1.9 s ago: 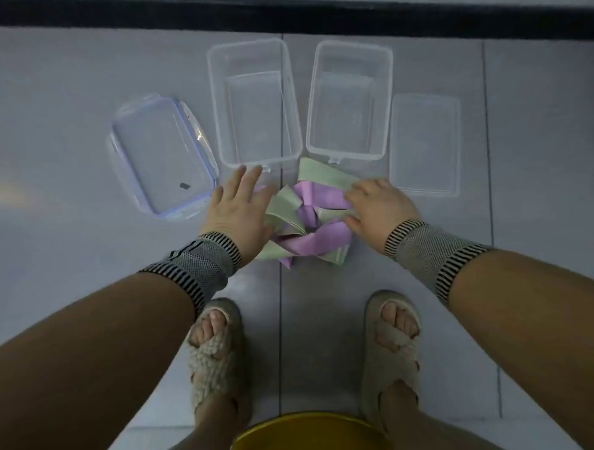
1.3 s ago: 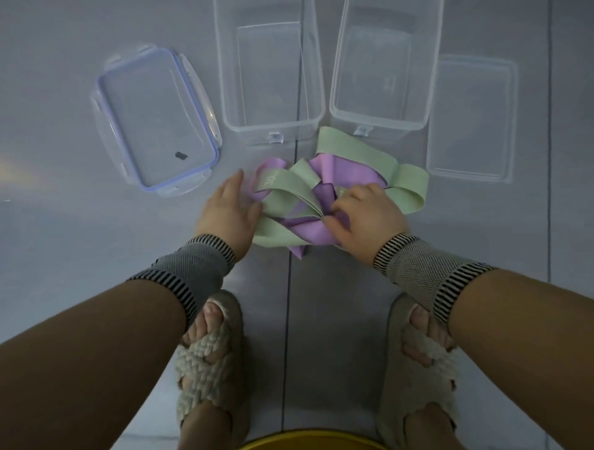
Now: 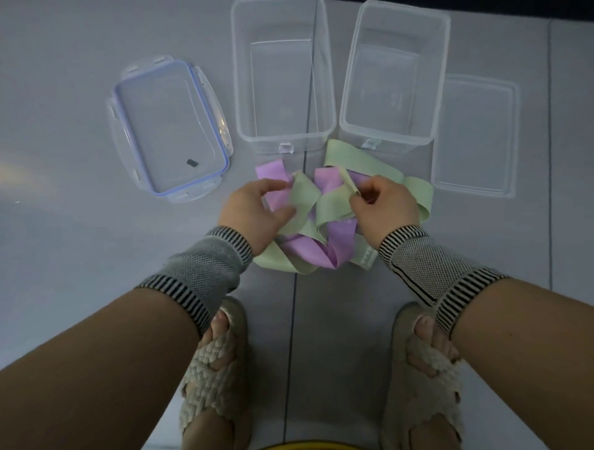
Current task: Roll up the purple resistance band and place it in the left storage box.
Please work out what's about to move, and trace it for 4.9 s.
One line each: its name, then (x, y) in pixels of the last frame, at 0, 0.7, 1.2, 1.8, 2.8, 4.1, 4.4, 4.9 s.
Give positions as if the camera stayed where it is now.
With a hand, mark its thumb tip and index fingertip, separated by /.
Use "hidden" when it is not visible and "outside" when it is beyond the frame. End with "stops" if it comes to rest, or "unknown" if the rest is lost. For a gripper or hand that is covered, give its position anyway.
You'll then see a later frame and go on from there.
purple resistance band: (277, 187) (285, 185) (265, 172) (289, 163) hidden hidden hidden hidden
light green resistance band: (320, 206) (297, 216) (303, 206) (304, 238) hidden hidden hidden hidden
left hand: (292, 204)/(285, 181) (221, 145)/(224, 140) (220, 128)/(225, 118) (273, 125)/(272, 110) unknown
right hand: (353, 193)/(354, 193) (342, 196)/(349, 164) (342, 175)/(329, 160) (297, 158)/(302, 171) unknown

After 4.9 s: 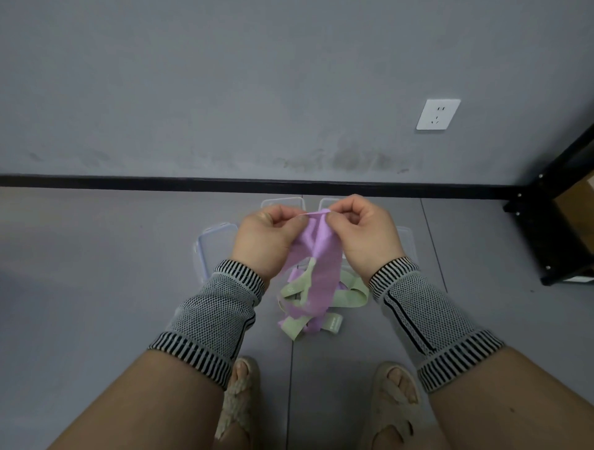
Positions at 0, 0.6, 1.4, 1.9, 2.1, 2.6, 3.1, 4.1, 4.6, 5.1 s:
purple resistance band: (320, 255) (297, 234) (315, 241) (307, 222) (310, 217) (289, 245) (305, 262) (303, 249) (309, 239) (314, 244)
left hand: (304, 218)/(307, 219) (294, 209)/(302, 195) (308, 214)/(311, 213) (281, 197)/(285, 197) (271, 192)/(278, 190) (273, 207)/(289, 194) (275, 216)/(274, 207) (298, 213)/(300, 210) (301, 213)/(300, 210) (304, 213)/(306, 198)
right hand: (327, 215)/(326, 215) (337, 199)/(328, 196) (326, 202)/(324, 199) (320, 216)/(322, 220) (335, 209)/(337, 214) (327, 211)/(320, 224) (305, 231)/(301, 226) (314, 230)/(321, 224) (321, 212)/(329, 198) (319, 211)/(319, 212)

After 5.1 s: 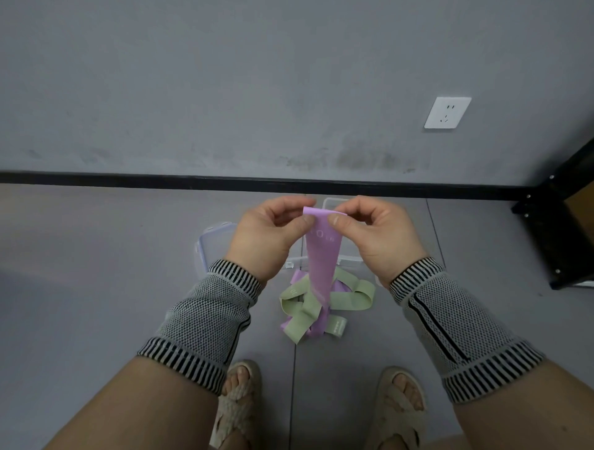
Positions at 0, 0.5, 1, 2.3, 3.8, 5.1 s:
purple resistance band: (322, 251) (323, 250) (328, 238) (319, 257) (319, 249) (331, 252)
left hand: (311, 218)/(314, 202) (315, 225)/(325, 224) (314, 215)/(324, 221) (309, 219)/(299, 186) (319, 219)/(325, 197) (315, 215)/(323, 210)
right hand: (328, 216)/(328, 217) (337, 205)/(337, 207) (334, 209)/(340, 209) (332, 211)/(326, 226) (329, 216)/(345, 216) (335, 208)/(350, 212)

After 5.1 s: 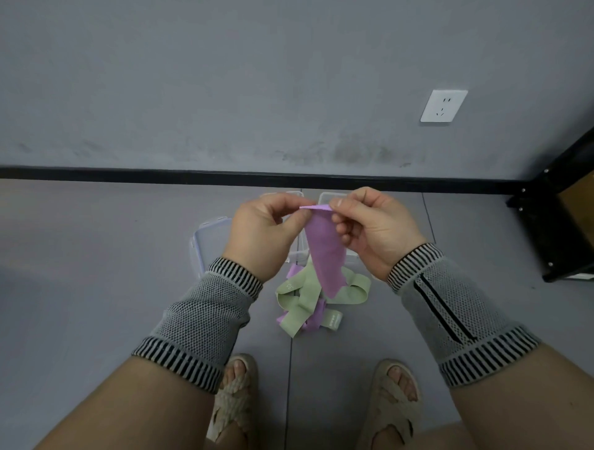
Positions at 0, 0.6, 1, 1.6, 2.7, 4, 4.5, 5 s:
purple resistance band: (325, 246) (314, 251) (305, 254) (304, 249) (306, 247) (302, 248) (313, 248) (317, 241)
left hand: (308, 209)/(317, 203) (308, 212)/(313, 211) (315, 216)/(320, 221) (302, 215)/(306, 225) (305, 202)/(312, 217) (306, 210)/(308, 205) (306, 213)/(305, 206) (310, 217)/(308, 213)
right hand: (328, 201)/(344, 206) (317, 211)/(316, 208) (315, 216)/(313, 211) (317, 215)/(305, 212) (319, 205)/(317, 209) (314, 208)/(312, 202) (311, 212)/(313, 203) (322, 209)/(325, 203)

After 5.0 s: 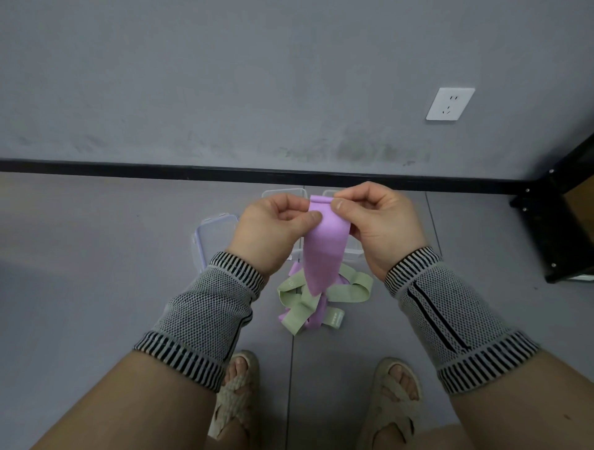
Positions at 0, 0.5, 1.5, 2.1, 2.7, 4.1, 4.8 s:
purple resistance band: (325, 239) (315, 248) (308, 248) (313, 242) (310, 241) (303, 242) (301, 240)
left hand: (317, 215)/(315, 211) (309, 207)/(310, 218) (308, 212)/(306, 210) (307, 209)/(306, 203) (309, 217)/(312, 202) (305, 210)/(309, 205) (301, 210)/(303, 208)
right hand: (330, 207)/(333, 202) (322, 214)/(325, 208) (319, 217)/(322, 208) (323, 213)/(326, 206) (312, 214)/(311, 220) (308, 225)/(316, 224) (313, 227)/(316, 223)

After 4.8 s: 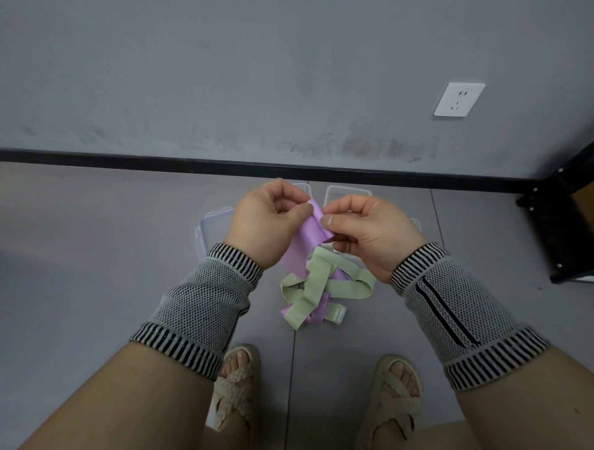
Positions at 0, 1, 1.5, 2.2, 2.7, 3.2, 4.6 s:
purple resistance band: (306, 234) (307, 237) (302, 243) (304, 233) (302, 238) (289, 247) (289, 238)
left hand: (307, 204)/(308, 202) (308, 208)/(314, 200) (307, 209)/(313, 204) (296, 206)/(307, 204) (317, 208)/(310, 214) (304, 222)/(299, 225) (301, 217)/(294, 216)
right hand: (318, 221)/(322, 217) (319, 222)/(331, 211) (317, 225)/(321, 220) (328, 216)/(336, 210) (313, 226)/(324, 220) (299, 262)/(289, 214) (304, 255)/(296, 204)

